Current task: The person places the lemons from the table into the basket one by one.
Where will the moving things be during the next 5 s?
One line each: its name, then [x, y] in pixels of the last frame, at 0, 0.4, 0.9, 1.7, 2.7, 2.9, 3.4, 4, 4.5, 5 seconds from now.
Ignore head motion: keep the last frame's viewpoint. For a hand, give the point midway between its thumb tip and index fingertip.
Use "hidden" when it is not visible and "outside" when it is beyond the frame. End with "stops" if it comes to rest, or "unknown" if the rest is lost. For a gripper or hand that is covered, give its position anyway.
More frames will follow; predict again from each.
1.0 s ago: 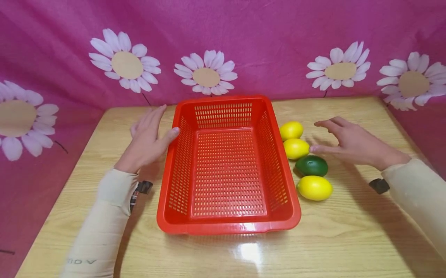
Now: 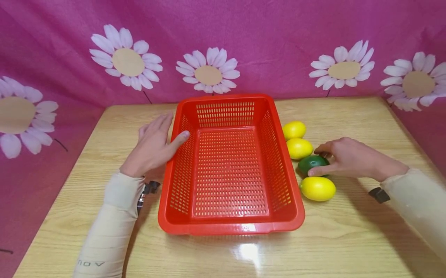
dark green lemon: [314, 166] [313, 165] [314, 163] [318, 147] [318, 131] [312, 131] [296, 130] [272, 139] [257, 151] [252, 161]
left hand: [185, 124] [190, 131] [187, 139] stops
right hand: [310, 164] [309, 169] [308, 166] [308, 151] [308, 137] [302, 136] [287, 135] [265, 143] [252, 155] [247, 165]

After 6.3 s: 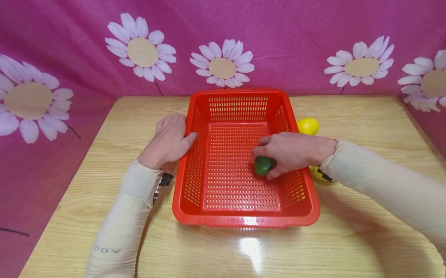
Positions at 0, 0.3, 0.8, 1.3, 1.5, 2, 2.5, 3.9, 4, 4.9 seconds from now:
right hand: [262, 169] [263, 168] [262, 165] [267, 157] [272, 153] [284, 139] [304, 133] [316, 154] [315, 157] [315, 172]

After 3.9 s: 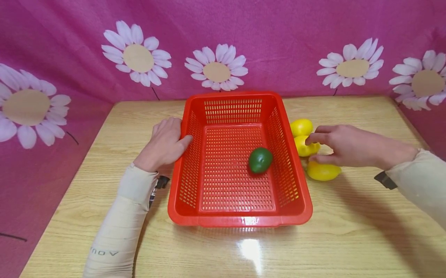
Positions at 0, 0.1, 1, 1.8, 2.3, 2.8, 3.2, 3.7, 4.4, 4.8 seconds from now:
yellow lemon: [324, 169] [324, 169] [324, 169] [318, 172] [319, 170] [320, 157] [320, 145] [316, 135] [303, 128] [288, 125]
right hand: [309, 154] [308, 157] [309, 172] [304, 181] [306, 178] [311, 163] [310, 153] [307, 144] [295, 136] [280, 132]

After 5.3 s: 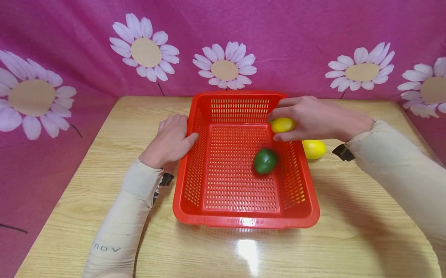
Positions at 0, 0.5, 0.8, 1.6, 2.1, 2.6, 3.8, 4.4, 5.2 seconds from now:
yellow lemon: [283, 125] [268, 128] [262, 130] [259, 139] [259, 143] [259, 145] [262, 140] stops
right hand: [273, 133] [259, 134] [254, 137] [252, 146] [252, 150] [253, 149] [274, 132] [288, 129] [304, 133]

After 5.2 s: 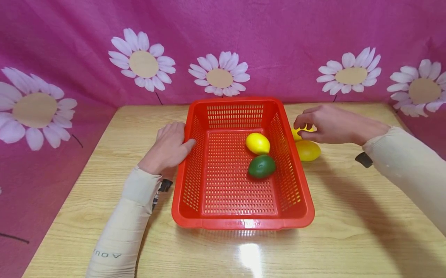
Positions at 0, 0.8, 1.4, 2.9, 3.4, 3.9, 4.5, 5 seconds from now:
yellow lemon: [307, 151] [307, 151] [307, 151] [303, 156] [303, 155] [306, 151] [311, 138] [315, 130]
right hand: [298, 135] [300, 148] [298, 152] [294, 163] [294, 161] [296, 157] [303, 146] [305, 138]

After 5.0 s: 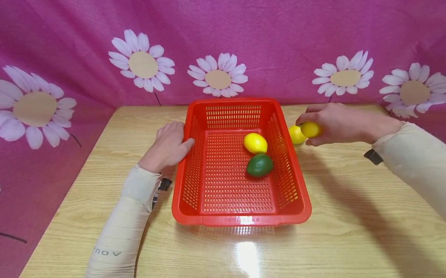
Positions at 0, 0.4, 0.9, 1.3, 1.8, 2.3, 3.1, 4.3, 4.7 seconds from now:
yellow lemon: [311, 130] [309, 127] [304, 127] [296, 131] [283, 140] [273, 151] [265, 167] [265, 175] [264, 179]
right hand: [302, 138] [300, 136] [294, 137] [287, 140] [274, 148] [266, 158] [259, 174] [260, 182] [259, 185]

